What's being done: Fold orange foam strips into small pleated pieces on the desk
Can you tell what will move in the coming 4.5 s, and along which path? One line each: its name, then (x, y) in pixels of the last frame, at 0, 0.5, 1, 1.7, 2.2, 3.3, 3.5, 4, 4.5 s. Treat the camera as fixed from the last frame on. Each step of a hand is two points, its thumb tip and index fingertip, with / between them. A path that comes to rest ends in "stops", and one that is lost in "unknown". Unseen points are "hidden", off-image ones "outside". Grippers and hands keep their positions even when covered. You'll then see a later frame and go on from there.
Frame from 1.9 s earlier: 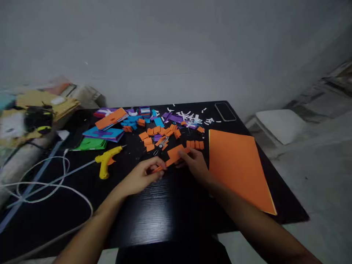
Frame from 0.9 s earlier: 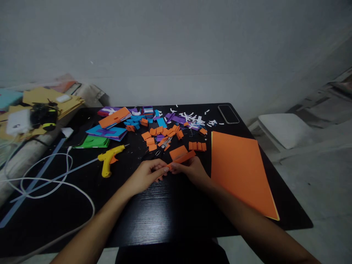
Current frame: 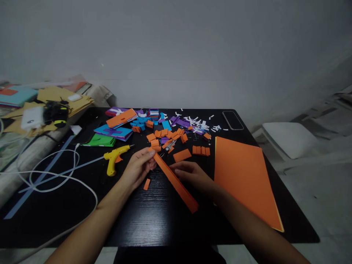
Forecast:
long orange foam strip: (174, 180) (176, 193) (174, 195) (175, 202) (175, 202) (177, 208) (179, 208) (189, 205) (192, 203)
left hand: (158, 152)/(154, 157) (172, 164)/(168, 169) (175, 166)/(170, 171) (177, 171)/(171, 171) (176, 171)/(173, 173) (176, 171)/(174, 179) (175, 171)/(172, 176) (173, 173)/(175, 169) (174, 173)/(174, 172)
right hand: (174, 172)/(169, 170) (169, 178)/(167, 179) (168, 179)/(169, 180) (174, 169)/(173, 170) (174, 168)/(174, 170) (174, 168)/(174, 172) (174, 168)/(175, 172) (174, 168)/(173, 174) (173, 169)/(173, 176)

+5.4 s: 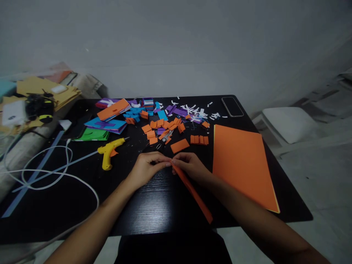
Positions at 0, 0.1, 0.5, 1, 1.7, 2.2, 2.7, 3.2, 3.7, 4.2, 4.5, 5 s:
long orange foam strip: (191, 190) (191, 190) (192, 190) (192, 190) (190, 192) (188, 192) (186, 185) (186, 182) (173, 169) stops
left hand: (170, 163)/(172, 162) (170, 163)/(172, 162) (171, 163)/(172, 162) (170, 163)/(172, 163) (168, 161)/(167, 165) (167, 161)/(165, 168) (165, 158)/(163, 165) (169, 156)/(166, 164) (162, 163)/(163, 166) (163, 167)/(165, 168) (161, 168)/(165, 170) (165, 174)/(171, 171)
right hand: (171, 160)/(172, 166) (171, 161)/(172, 166) (171, 161)/(172, 167) (171, 161)/(172, 166) (170, 161)/(171, 166) (169, 162)/(170, 167) (169, 162)/(165, 169) (167, 164)/(165, 172) (171, 172)/(174, 176) (179, 165)/(176, 166) (183, 169)/(176, 170) (182, 172)/(179, 175)

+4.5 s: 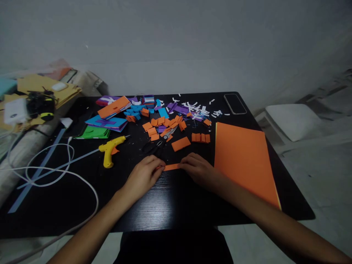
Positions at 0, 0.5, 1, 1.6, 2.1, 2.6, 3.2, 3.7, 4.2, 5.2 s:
left hand: (162, 166)/(166, 168) (166, 172)/(172, 169) (166, 172)/(172, 169) (168, 173)/(174, 169) (170, 175)/(175, 170) (169, 175)/(176, 171) (169, 176)/(177, 169) (169, 176)/(178, 167) (168, 175)/(178, 167) (168, 180)/(178, 168)
right hand: (184, 167)/(176, 168) (183, 170)/(180, 172) (182, 170)/(183, 174) (182, 170)/(181, 172) (187, 172)/(180, 172) (190, 171)/(182, 169) (200, 171)/(190, 166) (198, 175)/(185, 164) (209, 172)/(199, 160) (189, 178)/(181, 167)

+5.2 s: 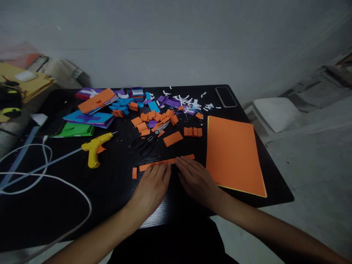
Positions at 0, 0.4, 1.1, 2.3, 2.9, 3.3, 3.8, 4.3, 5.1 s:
small orange foam piece: (134, 172) (134, 172) (134, 172) (134, 172) (131, 172) (126, 173) (121, 174) stops
left hand: (161, 176)/(170, 163) (160, 176)/(170, 163) (154, 179)/(161, 167) (164, 174)/(162, 160) (163, 180)/(151, 163) (158, 181)/(144, 164) (154, 181)/(141, 165) (152, 182)/(142, 166) (153, 172)/(144, 169)
right hand: (182, 173)/(174, 162) (191, 169)/(186, 159) (172, 176)/(168, 167) (189, 171)/(187, 156) (190, 171)/(190, 155) (190, 170)/(190, 158) (194, 168)/(193, 155) (153, 191)/(151, 169) (187, 162)/(185, 153)

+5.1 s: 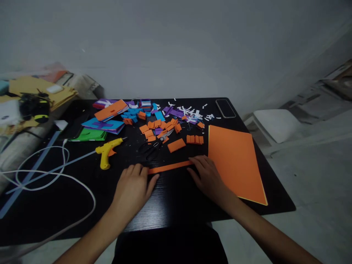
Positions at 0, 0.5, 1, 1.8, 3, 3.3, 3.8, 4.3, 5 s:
long orange foam strip: (168, 167) (174, 166) (173, 164) (170, 161) (165, 164) (158, 157) (170, 164) (168, 165) (168, 154)
left hand: (157, 175)/(149, 173) (173, 167)/(173, 168) (171, 166)/(171, 169) (170, 156)/(166, 161) (164, 149)/(163, 154) (157, 144)/(156, 149) (171, 159)/(172, 159) (171, 162)/(163, 155) (161, 148)/(158, 149)
right hand: (189, 168)/(187, 159) (180, 166)/(179, 165) (177, 162)/(176, 165) (170, 162)/(172, 160) (165, 175)/(165, 170) (166, 175)/(168, 173) (173, 159)/(169, 156) (172, 160)/(167, 147) (170, 158)/(172, 153)

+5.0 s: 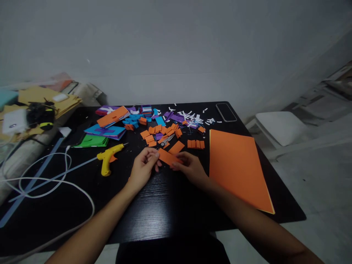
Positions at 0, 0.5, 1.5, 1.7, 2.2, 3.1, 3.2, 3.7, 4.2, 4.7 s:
left hand: (162, 154)/(159, 154) (165, 156)/(164, 157) (165, 155)/(162, 159) (164, 157)/(162, 161) (163, 157)/(160, 162) (164, 157)/(161, 158) (167, 159)/(164, 157) (163, 153)/(161, 156) (162, 153)/(161, 156) (162, 152)/(161, 160)
right hand: (171, 163)/(174, 158) (179, 153)/(179, 154) (180, 150)/(180, 154) (180, 151)/(180, 156) (180, 149)/(180, 155) (170, 168)/(173, 164) (174, 161)/(175, 158) (177, 155)/(177, 156) (177, 154)/(178, 156) (179, 153)/(180, 155)

